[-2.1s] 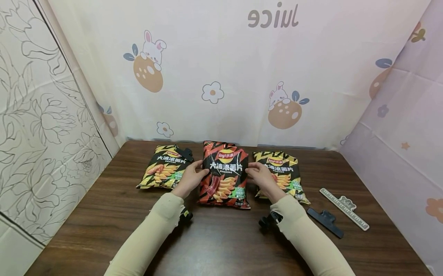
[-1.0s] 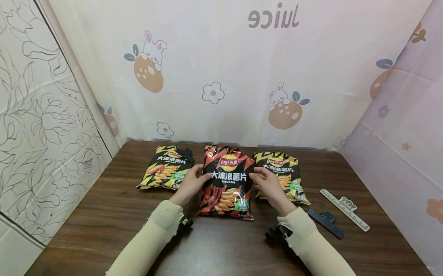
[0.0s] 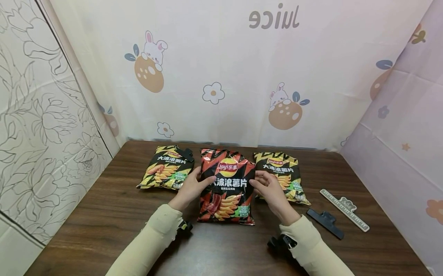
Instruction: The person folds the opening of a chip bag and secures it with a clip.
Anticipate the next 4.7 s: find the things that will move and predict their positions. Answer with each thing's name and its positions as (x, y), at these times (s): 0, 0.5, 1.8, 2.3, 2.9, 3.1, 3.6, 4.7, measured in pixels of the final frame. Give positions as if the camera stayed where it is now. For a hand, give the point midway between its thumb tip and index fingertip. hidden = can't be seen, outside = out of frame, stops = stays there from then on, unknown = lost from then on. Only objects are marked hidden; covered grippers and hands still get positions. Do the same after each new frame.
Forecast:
left hand: (219, 173) (220, 174) (220, 173) (220, 174) (219, 175) (218, 172) (210, 161) (224, 144)

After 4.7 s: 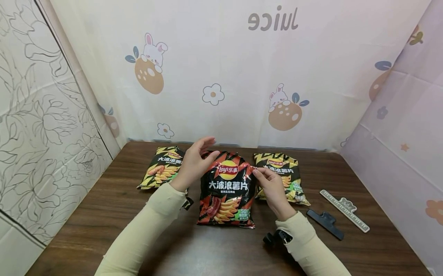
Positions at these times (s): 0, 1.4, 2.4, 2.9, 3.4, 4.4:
left hand: (224, 145) (240, 155) (239, 155) (238, 155) (238, 156) (244, 159)

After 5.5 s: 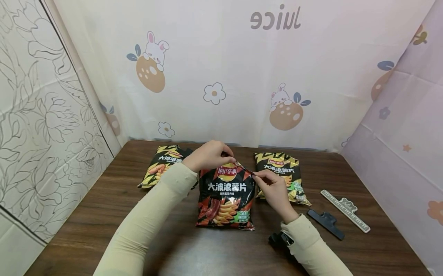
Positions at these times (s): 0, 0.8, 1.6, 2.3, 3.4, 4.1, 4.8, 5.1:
right hand: (260, 176) (259, 176) (254, 175) (254, 177) (254, 177) (255, 177) (274, 179) (290, 181)

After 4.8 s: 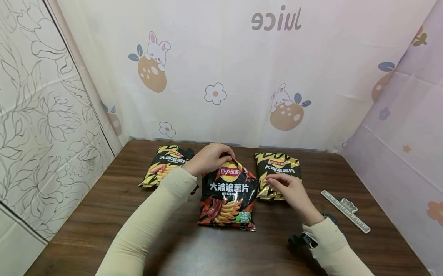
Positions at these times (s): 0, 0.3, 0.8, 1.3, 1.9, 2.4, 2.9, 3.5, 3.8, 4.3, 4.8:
right hand: (275, 179) (290, 181) (311, 186) (322, 195) (324, 204) (327, 210) (330, 215) stops

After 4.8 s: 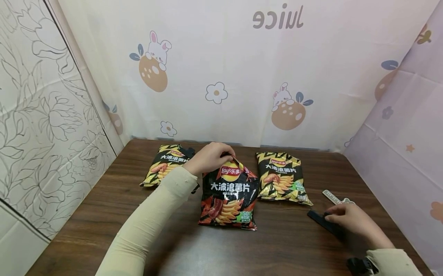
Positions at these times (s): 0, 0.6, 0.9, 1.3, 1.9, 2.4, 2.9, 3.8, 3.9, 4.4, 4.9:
dark bag clip: (326, 224) (326, 222) (323, 213) (309, 192) (277, 171) (261, 165) (253, 163) (251, 165) stops
right hand: (334, 215) (334, 214) (331, 206) (318, 185) (288, 165) (271, 159) (264, 160) (262, 162) stops

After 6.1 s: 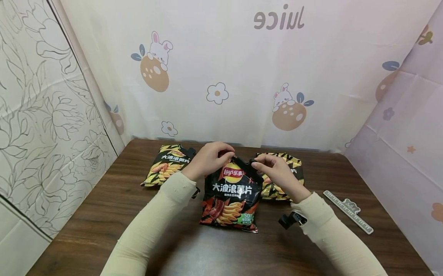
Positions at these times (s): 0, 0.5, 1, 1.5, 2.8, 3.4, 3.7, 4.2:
left hand: (241, 155) (227, 149) (219, 153) (221, 167) (225, 184) stops
right hand: (259, 163) (260, 164) (260, 163) (259, 163) (260, 158) (264, 165) (261, 175) (254, 187)

